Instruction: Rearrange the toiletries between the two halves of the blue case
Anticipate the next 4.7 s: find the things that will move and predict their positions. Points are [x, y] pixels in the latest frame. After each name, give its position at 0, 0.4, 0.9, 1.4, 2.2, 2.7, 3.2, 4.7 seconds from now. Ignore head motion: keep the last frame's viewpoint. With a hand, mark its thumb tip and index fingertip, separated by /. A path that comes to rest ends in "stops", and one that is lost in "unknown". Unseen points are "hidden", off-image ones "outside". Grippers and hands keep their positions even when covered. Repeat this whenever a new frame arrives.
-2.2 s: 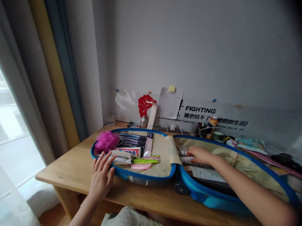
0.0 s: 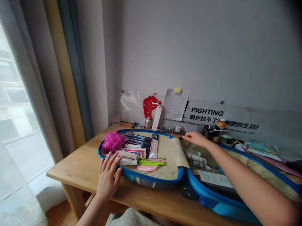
small white bottle: [193, 153] [192, 156] [180, 138] [138, 142] [134, 143] stops
small clear plastic box: hidden hidden hidden hidden hidden [190, 152] [192, 143] [133, 138]
right hand: [181, 138]/[183, 141] [197, 160]/[195, 156] [182, 142]/[181, 141] [137, 144]/[139, 142] [159, 131]/[160, 130] [191, 153]/[191, 151] [193, 147]/[194, 146] [134, 143]/[134, 139]

